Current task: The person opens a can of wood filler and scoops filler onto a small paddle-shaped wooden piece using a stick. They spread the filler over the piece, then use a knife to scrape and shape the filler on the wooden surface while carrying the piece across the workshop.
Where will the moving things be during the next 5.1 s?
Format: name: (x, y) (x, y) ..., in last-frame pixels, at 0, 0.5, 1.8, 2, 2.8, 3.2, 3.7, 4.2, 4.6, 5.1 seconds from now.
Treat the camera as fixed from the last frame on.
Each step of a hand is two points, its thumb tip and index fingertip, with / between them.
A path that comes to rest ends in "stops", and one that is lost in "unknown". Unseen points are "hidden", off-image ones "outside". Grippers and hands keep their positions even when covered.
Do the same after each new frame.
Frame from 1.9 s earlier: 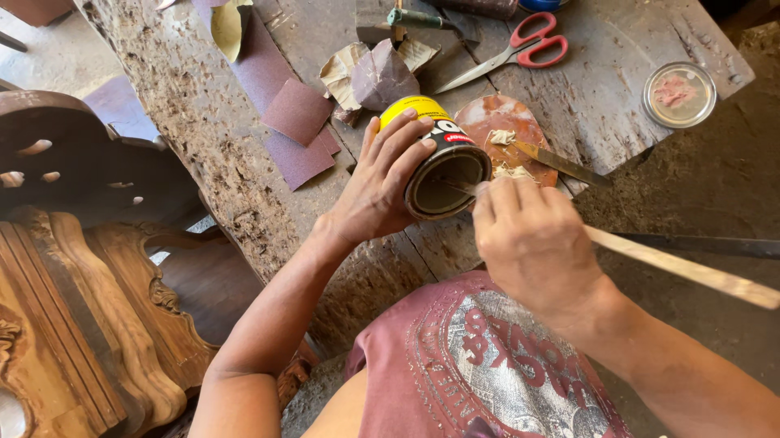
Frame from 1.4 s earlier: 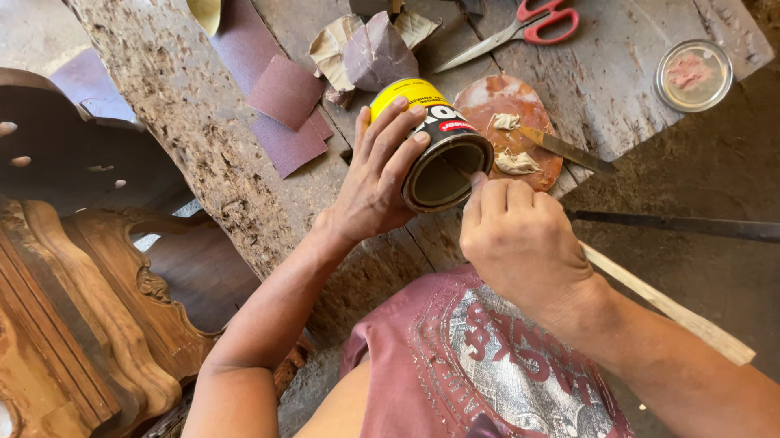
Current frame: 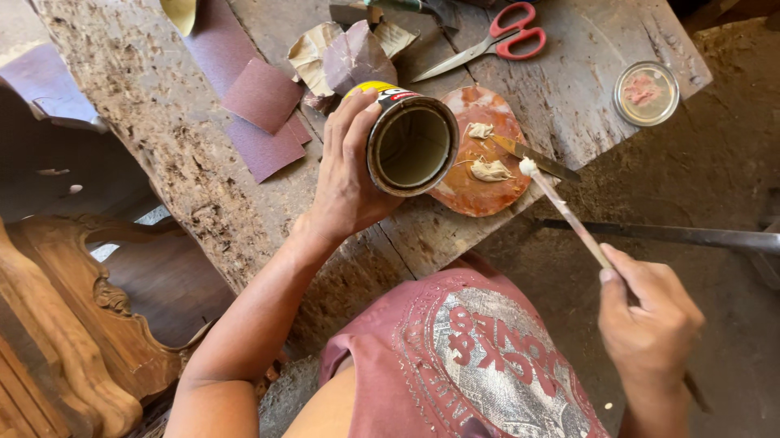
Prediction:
yellow and black can: (406, 140) (404, 139) (434, 131) (439, 124) (443, 122) (447, 125) (448, 121) (432, 112) (431, 117) (425, 121)
long wooden stick: (613, 277) (574, 258) (591, 209) (607, 199) (591, 184) (616, 178) (653, 200) (658, 233) (582, 282) (560, 270)
left hand: (419, 176)/(373, 105) (416, 176)/(372, 105) (434, 179)/(436, 86) (429, 165)/(440, 69) (420, 156)/(455, 66) (425, 157)/(466, 74) (426, 154)/(461, 67) (413, 159)/(416, 54) (418, 162)/(417, 58) (412, 168)/(409, 64)
right hand: (609, 265)/(612, 247) (562, 247)/(563, 233) (478, 160)/(476, 129) (480, 146)/(484, 125) (485, 126)/(499, 112) (505, 146)/(514, 126) (538, 147)/(528, 118) (659, 237)/(653, 219) (564, 267)/(561, 246) (550, 265)/(551, 254)

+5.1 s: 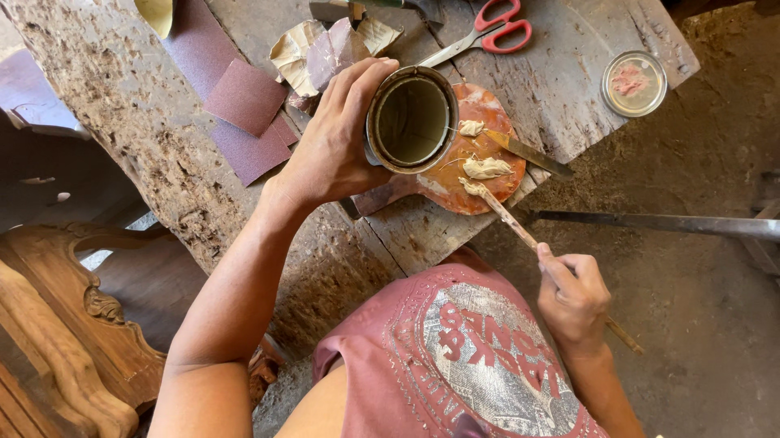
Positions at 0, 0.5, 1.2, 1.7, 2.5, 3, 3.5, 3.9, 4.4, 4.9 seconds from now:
yellow and black can: (409, 119) (392, 139) (421, 139) (423, 145) (423, 143) (391, 119) (379, 117) (355, 100) outside outside
long wooden stick: (552, 265) (606, 277) (562, 246) (576, 240) (588, 237) (647, 223) (595, 236) (606, 253) (563, 213) (597, 185)
left hand: (399, 167)/(389, 61) (400, 187)/(373, 98) (416, 189)/(433, 114) (421, 193)/(435, 117) (417, 184)/(433, 115) (415, 183)/(352, 79) (406, 160)/(336, 76) (392, 148)/(285, 47) (574, 63)/outside unknown
right hand: (542, 260)/(543, 249) (581, 276)/(584, 254) (466, 209)/(473, 191) (473, 192)/(480, 169) (493, 200)/(484, 184) (615, 199)/(609, 188) (580, 225)/(576, 204) (585, 237)/(583, 227) (566, 215)/(572, 197) (568, 146)/(572, 157)

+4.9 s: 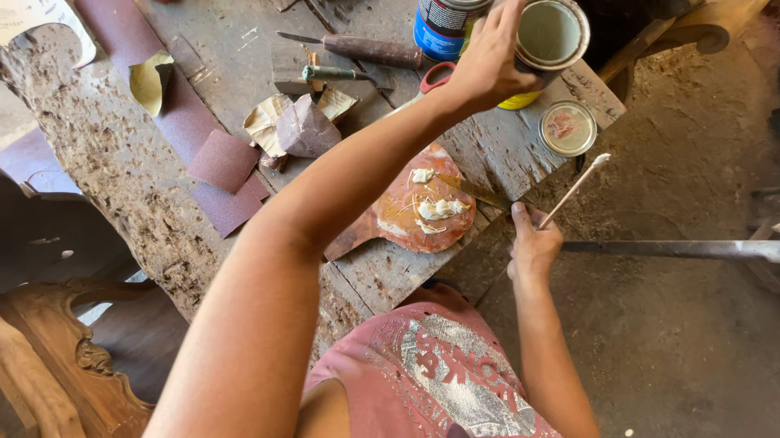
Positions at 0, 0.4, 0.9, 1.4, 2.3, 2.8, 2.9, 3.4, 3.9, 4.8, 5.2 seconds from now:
yellow and black can: (508, 60) (536, 59) stops
blue and black can: (445, 27) (445, 27) (445, 27) (436, 18) (418, 2) (325, 172) (329, 177) (319, 167) (319, 167) (365, 191) (367, 197)
long wooden stick: (548, 219) (571, 219) (577, 177) (617, 151) (682, 30) (630, 57) (629, 58) (624, 85) (539, 197) (521, 248) (505, 269)
flat metal knife: (478, 191) (490, 183) (473, 166) stops
metal lid with pink smear: (568, 128) (568, 128) (568, 128) (568, 124) (594, 2) (555, 14) (552, 17) (551, 40) stops
metal lid with tan smear and red underside: hidden outside outside outside outside (305, 153) (311, 162) (135, 88) (259, 290) (265, 281) (265, 281)
right hand: (517, 186)/(524, 194) (540, 188)/(540, 192) (533, 147)/(560, 135) (583, 124)/(588, 124) (635, 11)/(642, 3) (607, 12)/(609, 14) (607, 20)/(610, 24) (601, 120)/(622, 113) (535, 207)/(536, 185) (438, 219)/(434, 196) (410, 233)/(408, 201)

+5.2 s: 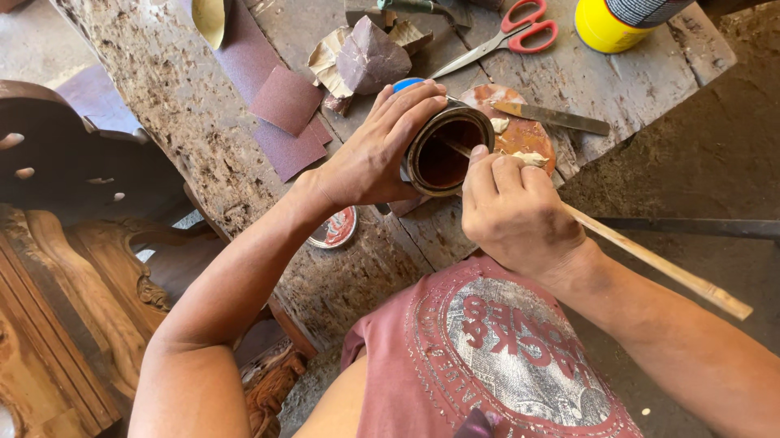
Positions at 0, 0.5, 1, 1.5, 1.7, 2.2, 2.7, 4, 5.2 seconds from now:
blue and black can: (442, 142) (439, 140) (445, 142) (456, 148) (449, 139) (454, 115) (442, 110) (430, 133) (445, 148)
long wooden stick: (597, 227) (607, 214) (611, 204) (600, 205) (602, 217) (692, 188) (667, 225) (711, 193) (629, 217)
left hand: (428, 190)/(441, 98) (427, 188)/(438, 94) (429, 192)/(446, 99) (443, 192)/(463, 109) (449, 186)/(457, 99) (437, 164)/(444, 65) (434, 163)/(427, 61) (431, 181)/(424, 82) (438, 200)/(457, 118)
right hand: (486, 184)/(488, 149) (486, 175)/(490, 143) (496, 187)/(506, 177) (509, 181)/(511, 171) (546, 187)/(544, 175) (711, 207)/(704, 193) (632, 199)/(630, 189) (687, 188)/(673, 172) (499, 195)/(499, 170)

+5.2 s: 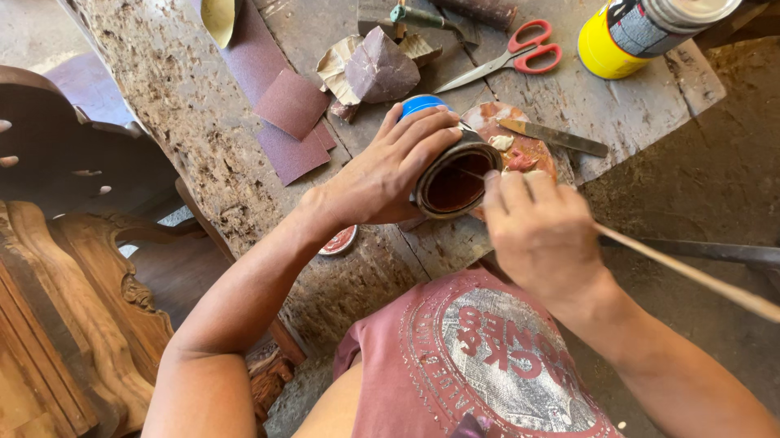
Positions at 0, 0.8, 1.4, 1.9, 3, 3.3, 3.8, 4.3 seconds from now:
blue and black can: (450, 163) (462, 161) (432, 130) (415, 127) (413, 133) stops
long wooden stick: (622, 240) (576, 254) (624, 229) (678, 224) (681, 222) (697, 224) (639, 212) (636, 188)
metal lid with tan smear and red underside: (338, 238) (338, 238) (338, 238) (338, 238) (333, 218) (335, 195) (397, 91) (426, 121)
left hand: (435, 212)/(460, 133) (448, 212)/(459, 135) (441, 187)/(408, 93) (411, 186)/(370, 93) (334, 244)/(355, 185) (344, 241)/(356, 149) (417, 140)/(362, 95) (445, 183)/(421, 99)
right hand: (497, 211)/(498, 186) (499, 217)/(493, 204) (593, 205)/(594, 182) (679, 229)/(680, 210) (660, 214)/(642, 204) (704, 238)/(679, 216) (625, 205)/(629, 181) (639, 196)/(642, 173)

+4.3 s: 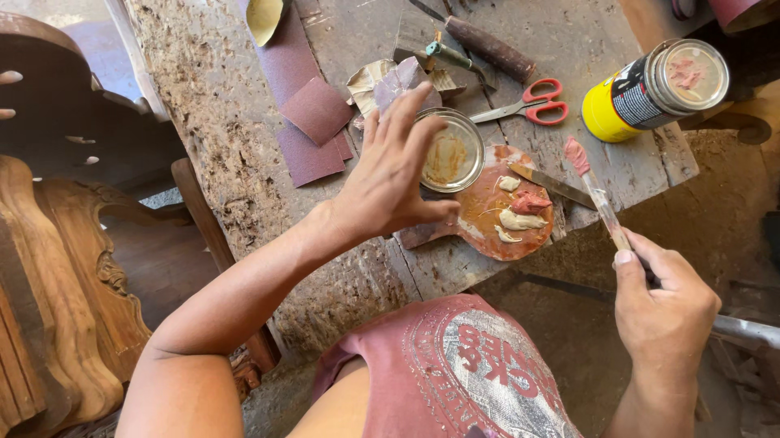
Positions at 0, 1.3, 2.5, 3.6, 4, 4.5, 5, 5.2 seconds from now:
long wooden stick: (622, 243) (662, 244) (410, 265) (400, 259) (401, 264) (397, 281) stops
flat metal knife: (553, 186) (553, 186) (497, 245) (490, 240) (512, 245) (545, 225) (544, 231) (493, 241)
right hand: (624, 251)/(628, 231) (639, 250)/(645, 241) (519, 272)/(526, 256) (519, 257)/(527, 242) (517, 261)/(523, 242) (549, 250)/(556, 237) (544, 253)/(550, 243) (517, 263)/(523, 249)

